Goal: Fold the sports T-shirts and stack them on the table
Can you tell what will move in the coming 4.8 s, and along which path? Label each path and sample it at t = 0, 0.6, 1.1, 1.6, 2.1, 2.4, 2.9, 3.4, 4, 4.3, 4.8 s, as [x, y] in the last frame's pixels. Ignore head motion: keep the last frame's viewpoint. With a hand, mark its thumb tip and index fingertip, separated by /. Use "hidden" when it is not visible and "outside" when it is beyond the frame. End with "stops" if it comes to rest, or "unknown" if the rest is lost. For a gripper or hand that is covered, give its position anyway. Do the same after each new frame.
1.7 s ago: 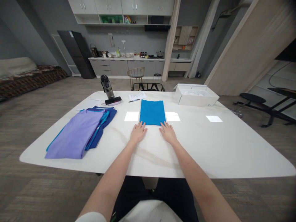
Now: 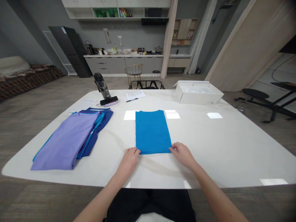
folded bright blue T-shirt: [153, 131] [154, 136] [165, 133] [208, 129] [228, 131] [231, 131] stops
lavender printed sports T-shirt: [67, 139] [67, 139] [67, 139] [67, 139] [67, 139] [67, 139] [67, 139] [67, 139] [65, 136] [78, 133] [134, 129]
left hand: [134, 155]/[141, 153] [151, 142]/[151, 133] [165, 140]/[163, 131] [215, 137]/[208, 128] [225, 141]/[221, 135] [217, 141]/[216, 135] [147, 137]/[151, 136] [66, 141]/[67, 137] [63, 139]/[68, 138] [97, 130]/[99, 130] [159, 128]/[160, 127]
right hand: [170, 147]/[173, 151] [163, 134]/[167, 137] [176, 133]/[179, 135] [222, 131]/[224, 134] [244, 132]/[247, 135] [244, 133]/[248, 128] [157, 133]/[156, 132] [83, 132]/[83, 130] [82, 130]/[84, 131] [112, 126]/[112, 127] [171, 124]/[170, 124]

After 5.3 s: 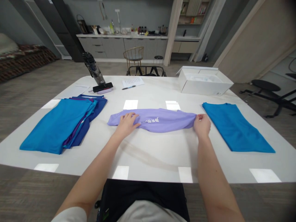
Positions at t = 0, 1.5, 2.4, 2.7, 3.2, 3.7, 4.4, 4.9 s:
lavender printed sports T-shirt: [154, 120] [163, 134] [151, 109] [141, 123] [145, 121] [150, 121] [146, 117] [154, 116]
left hand: [139, 124]/[140, 117] [150, 146]/[157, 142] [145, 79]/[147, 82] [145, 95]/[145, 98] [136, 111]/[140, 111] [157, 116]/[157, 101] [148, 91]/[149, 88] [149, 116]/[147, 102]
right hand: [197, 116]/[196, 116] [153, 117]/[151, 117] [167, 90]/[166, 88] [152, 113]/[153, 102] [167, 104]/[165, 103] [160, 98]/[160, 103] [150, 122]/[156, 107] [183, 90]/[181, 95]

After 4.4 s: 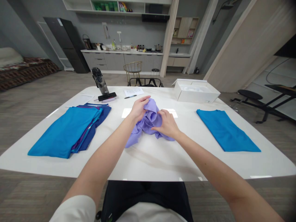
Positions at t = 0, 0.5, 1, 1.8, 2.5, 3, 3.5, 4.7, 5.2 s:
lavender printed sports T-shirt: [148, 121] [155, 121] [155, 123] [157, 120] [154, 117] [150, 114] [153, 116] [146, 123] [153, 101]
left hand: [150, 100]/[151, 97] [151, 121]/[148, 108] [132, 116]/[133, 116] [135, 107]/[136, 108] [153, 92]/[153, 92] [139, 100]/[137, 89] [152, 97]/[153, 99] [137, 107]/[138, 107] [126, 60]/[125, 66]
right hand: [152, 126]/[157, 113] [178, 99]/[177, 103] unknown

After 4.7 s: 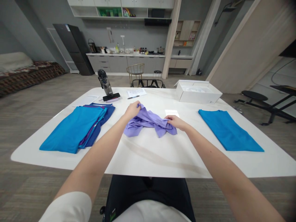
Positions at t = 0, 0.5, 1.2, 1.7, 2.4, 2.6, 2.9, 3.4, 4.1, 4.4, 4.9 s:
lavender printed sports T-shirt: [149, 121] [156, 99] [153, 132] [152, 124] [154, 122] [154, 123] [154, 121] [154, 118] [153, 113] [153, 115] [152, 121]
left hand: [140, 106]/[141, 106] [132, 62]/[131, 67] [140, 112]/[140, 111] [137, 104]/[134, 101] [134, 102]/[132, 100] [140, 105]/[138, 104] [139, 101]/[138, 101] [144, 103]/[140, 101] [153, 131]/[152, 128] [148, 132]/[148, 131] [158, 129]/[158, 125]
right hand: [164, 122]/[164, 121] [190, 70]/[194, 81] [166, 113]/[166, 114] [170, 105]/[171, 104] [177, 105]/[179, 104] [170, 106]/[173, 106] [167, 103]/[169, 102] [165, 101]/[169, 100] [156, 129]/[154, 127] [159, 131]/[159, 130] [171, 128]/[168, 125]

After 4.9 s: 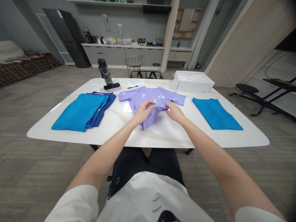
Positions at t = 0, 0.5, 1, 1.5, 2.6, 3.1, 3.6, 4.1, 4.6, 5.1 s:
lavender printed sports T-shirt: [151, 104] [152, 110] [154, 112] [155, 115] [153, 115] stops
left hand: [155, 108]/[155, 105] [148, 133]/[152, 129] [152, 128]/[154, 126] [144, 136]/[143, 133] [142, 137]/[141, 127] [144, 135]/[142, 127] [145, 115]/[143, 109] [131, 91]/[129, 90] [129, 88]/[128, 89] [143, 87]/[142, 85]
right hand: [167, 110]/[164, 108] [162, 135]/[161, 131] [181, 128]/[181, 129] [176, 137]/[173, 133] [178, 136]/[182, 135] [174, 135]/[178, 134] [162, 114]/[163, 109] [174, 92]/[175, 92] [176, 90]/[177, 90] [164, 89]/[166, 87]

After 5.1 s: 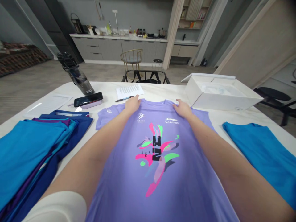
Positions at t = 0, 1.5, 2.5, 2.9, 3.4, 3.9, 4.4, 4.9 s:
lavender printed sports T-shirt: [157, 154] [156, 154] [156, 154] [156, 154] [157, 174] [159, 180] [158, 188] [158, 178]
left hand: [140, 101]/[138, 98] [172, 138]/[171, 127] [170, 162]/[171, 150] [184, 216]/[177, 183] outside outside outside [125, 219]/[124, 186]

